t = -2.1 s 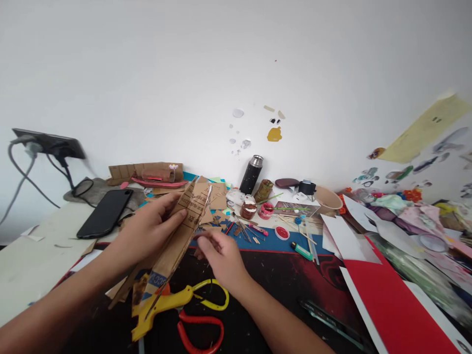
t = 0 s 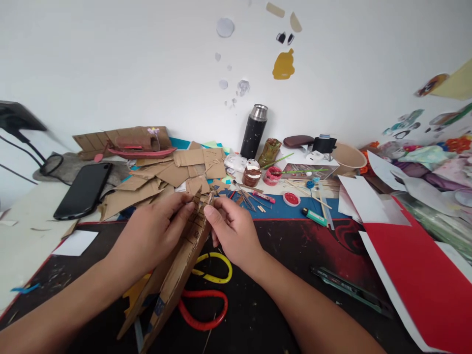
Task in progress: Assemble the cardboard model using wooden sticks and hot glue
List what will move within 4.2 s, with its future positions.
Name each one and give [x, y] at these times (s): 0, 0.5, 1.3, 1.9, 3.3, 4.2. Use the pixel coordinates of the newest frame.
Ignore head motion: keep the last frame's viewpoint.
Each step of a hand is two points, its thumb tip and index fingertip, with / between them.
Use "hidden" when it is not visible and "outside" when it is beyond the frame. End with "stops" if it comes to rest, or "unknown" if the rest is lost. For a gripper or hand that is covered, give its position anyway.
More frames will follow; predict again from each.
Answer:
cardboard boat hull model: [177, 265] [174, 264] [168, 275] [160, 277] [198, 253] [189, 247]
left hand: [194, 205]/[193, 210] [193, 201]/[192, 215] [198, 207]/[199, 222] [196, 209]/[196, 225] [196, 198]/[193, 195] [189, 194]/[186, 201]
right hand: [204, 206]/[206, 218] [202, 210]/[207, 222] [198, 215]/[208, 227] [197, 220]/[208, 231] [208, 202]/[212, 206] [199, 200]/[203, 203]

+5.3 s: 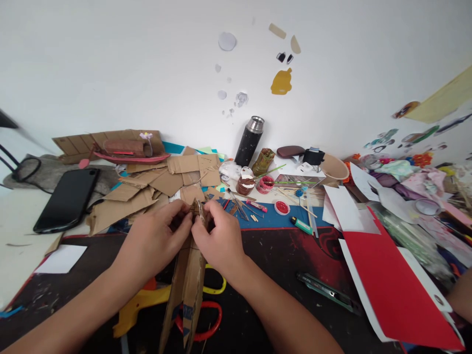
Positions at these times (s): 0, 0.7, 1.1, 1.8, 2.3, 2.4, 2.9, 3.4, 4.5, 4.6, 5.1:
left hand: [193, 216]/[186, 224] [192, 215]/[195, 213] [189, 215]/[196, 203] [191, 217]/[200, 204] [193, 215]/[203, 204] [193, 214]/[204, 204] [194, 212]/[203, 202] [195, 213]/[204, 206] stops
right hand: [197, 221]/[201, 222] [201, 219]/[205, 221] [200, 220]/[204, 221] [201, 220]/[206, 222] [202, 219]/[208, 220] stops

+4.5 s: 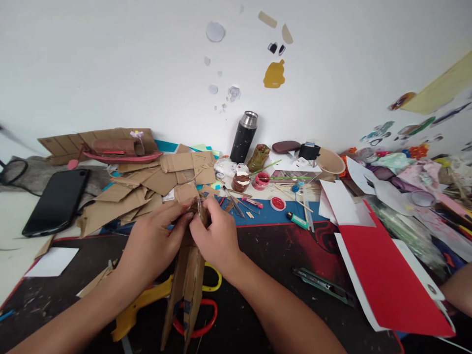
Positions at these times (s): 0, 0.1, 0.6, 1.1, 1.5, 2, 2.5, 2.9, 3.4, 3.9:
left hand: [188, 214]/[198, 205] [189, 213]/[198, 206] [191, 208]/[196, 206] [194, 202]/[191, 204] [196, 202]/[192, 208] [197, 204]/[194, 208] [197, 205]/[196, 205] [194, 206]/[196, 208] [194, 212]/[199, 209] [195, 215]/[201, 209]

